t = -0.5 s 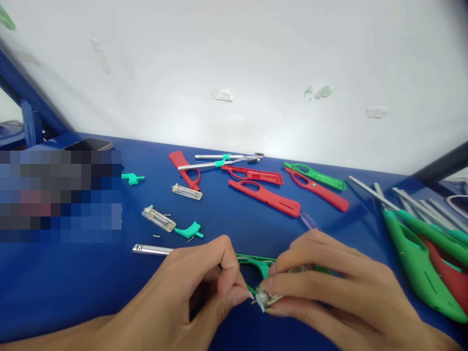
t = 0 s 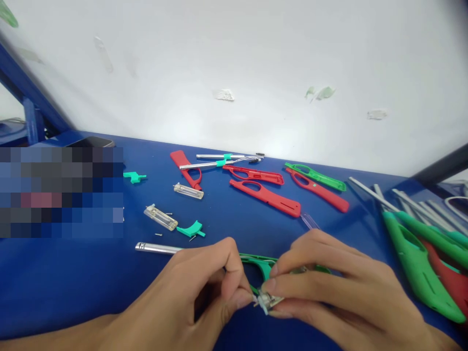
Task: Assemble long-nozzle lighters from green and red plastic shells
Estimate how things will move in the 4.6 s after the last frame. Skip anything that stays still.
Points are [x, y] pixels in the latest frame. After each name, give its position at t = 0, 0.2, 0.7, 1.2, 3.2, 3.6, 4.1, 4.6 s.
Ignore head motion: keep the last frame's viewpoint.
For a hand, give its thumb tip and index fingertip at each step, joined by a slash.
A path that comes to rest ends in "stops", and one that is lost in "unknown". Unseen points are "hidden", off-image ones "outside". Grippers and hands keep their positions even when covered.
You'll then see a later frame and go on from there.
clear plastic gas tank: [278, 298] [277, 298] [274, 302] [302, 267] [334, 220] [314, 244] [311, 252] [309, 253]
green lighter body with metal nozzle: [254, 265] [254, 265] [254, 265] [254, 265] [274, 259] [262, 262] [264, 266] [263, 269]
left hand: [244, 283]/[221, 308] [242, 278]/[218, 305] [244, 286]/[214, 315] [246, 264]/[222, 284] [272, 249]/[260, 265] [264, 240]/[267, 252] [268, 245]/[273, 260] [270, 248]/[275, 261]
right hand: [276, 299]/[268, 299] [276, 294]/[265, 297] [266, 284]/[264, 303] [302, 255]/[295, 259] [312, 214]/[306, 220] [293, 240]/[293, 258] [289, 245]/[289, 264] [284, 248]/[282, 259]

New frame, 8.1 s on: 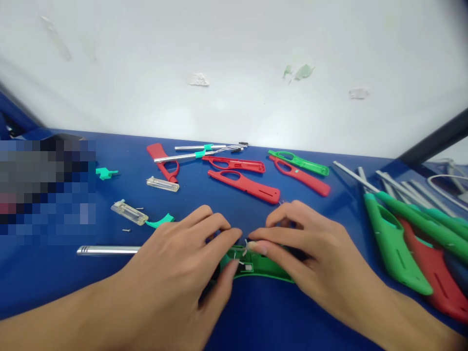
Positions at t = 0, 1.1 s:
clear plastic gas tank: [268, 248] [258, 250]
left hand: [233, 253]/[241, 250] [239, 266]/[247, 260]
right hand: [254, 236]/[249, 242] [255, 246]/[255, 258]

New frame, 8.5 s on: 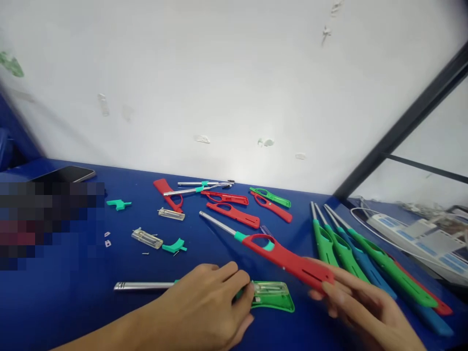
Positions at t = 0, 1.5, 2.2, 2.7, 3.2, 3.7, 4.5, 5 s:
green lighter body with metal nozzle: [238, 294] [225, 292] [225, 292] [225, 292] [225, 292] [225, 292] [226, 299] [224, 297]
green cover shell: [271, 197] [271, 197] [264, 192] [257, 188] [246, 213] [238, 241] [255, 290] [251, 296]
assembled red long-nozzle lighter: [272, 252] [237, 230] stops
left hand: [249, 315]/[249, 302] [189, 225]/[197, 223] [172, 225]/[187, 223] [180, 227]/[185, 232] [183, 235]/[206, 198] unknown
right hand: [309, 272]/[294, 258] [259, 192]/[260, 182] unknown

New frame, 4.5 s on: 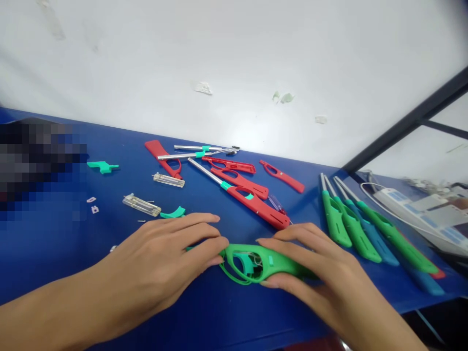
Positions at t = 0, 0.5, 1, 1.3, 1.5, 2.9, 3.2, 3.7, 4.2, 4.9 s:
green lighter body with metal nozzle: [235, 267] [233, 264] [232, 264] [234, 264] [234, 263] [222, 235] [220, 239] [222, 248] [221, 242] [224, 241]
green cover shell: [269, 260] [262, 264] [262, 265] [262, 265] [261, 264] [251, 231] [247, 235] [251, 245] [249, 240] [250, 241]
left hand: [210, 252]/[226, 252] [206, 249]/[220, 256] [214, 247]/[219, 257] [211, 246]/[221, 260] [210, 243]/[223, 259] [199, 231]/[221, 227] [215, 242]/[226, 227] [213, 238]/[224, 243] [208, 235]/[224, 233] [214, 233]/[221, 236]
right hand: [265, 270]/[257, 246] [254, 275]/[247, 252] [252, 277]/[245, 253] [274, 257]/[260, 253] [271, 253]/[261, 257] [260, 243]/[257, 230] [259, 246]/[254, 243] [248, 258]/[248, 234] [246, 256]/[244, 237] [244, 251]/[238, 230]

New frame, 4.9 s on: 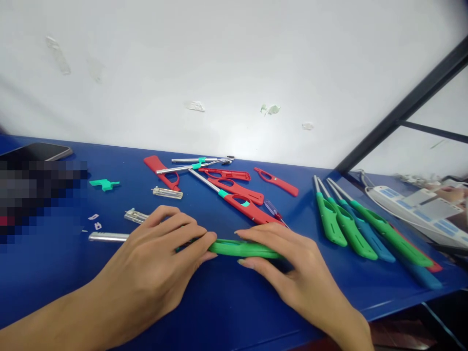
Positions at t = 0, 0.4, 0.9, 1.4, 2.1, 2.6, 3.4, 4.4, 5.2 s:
green lighter body with metal nozzle: [222, 248] [219, 247] [219, 239] [218, 251] [206, 259] [208, 259] [207, 270] [207, 283] [207, 283]
green cover shell: [246, 246] [244, 250] [244, 242] [243, 249] [235, 255] [236, 255] [235, 275] [239, 294] [239, 294]
small screwdriver with clear purple handle: [279, 216] [279, 216] [279, 216] [279, 216] [279, 216] [279, 216] [279, 216] [288, 220] [307, 202]
tiny metal screw: hidden hidden hidden hidden [174, 233] [176, 232] [181, 219] [191, 220] [214, 247]
left hand: [211, 240]/[219, 243] [208, 237]/[217, 243] [203, 235]/[215, 236] [202, 227]/[210, 224] [170, 236]/[169, 241] [173, 230]/[169, 237] [175, 220]/[170, 228] [196, 223]/[185, 233] [210, 245]/[214, 253]
right hand: [242, 257]/[234, 237] [243, 260]/[237, 234] [261, 247]/[249, 240] [254, 248]/[242, 241] [284, 215]/[279, 216] [261, 242]/[257, 227] [250, 275]/[243, 252] [300, 233]/[301, 242] [278, 218]/[282, 218]

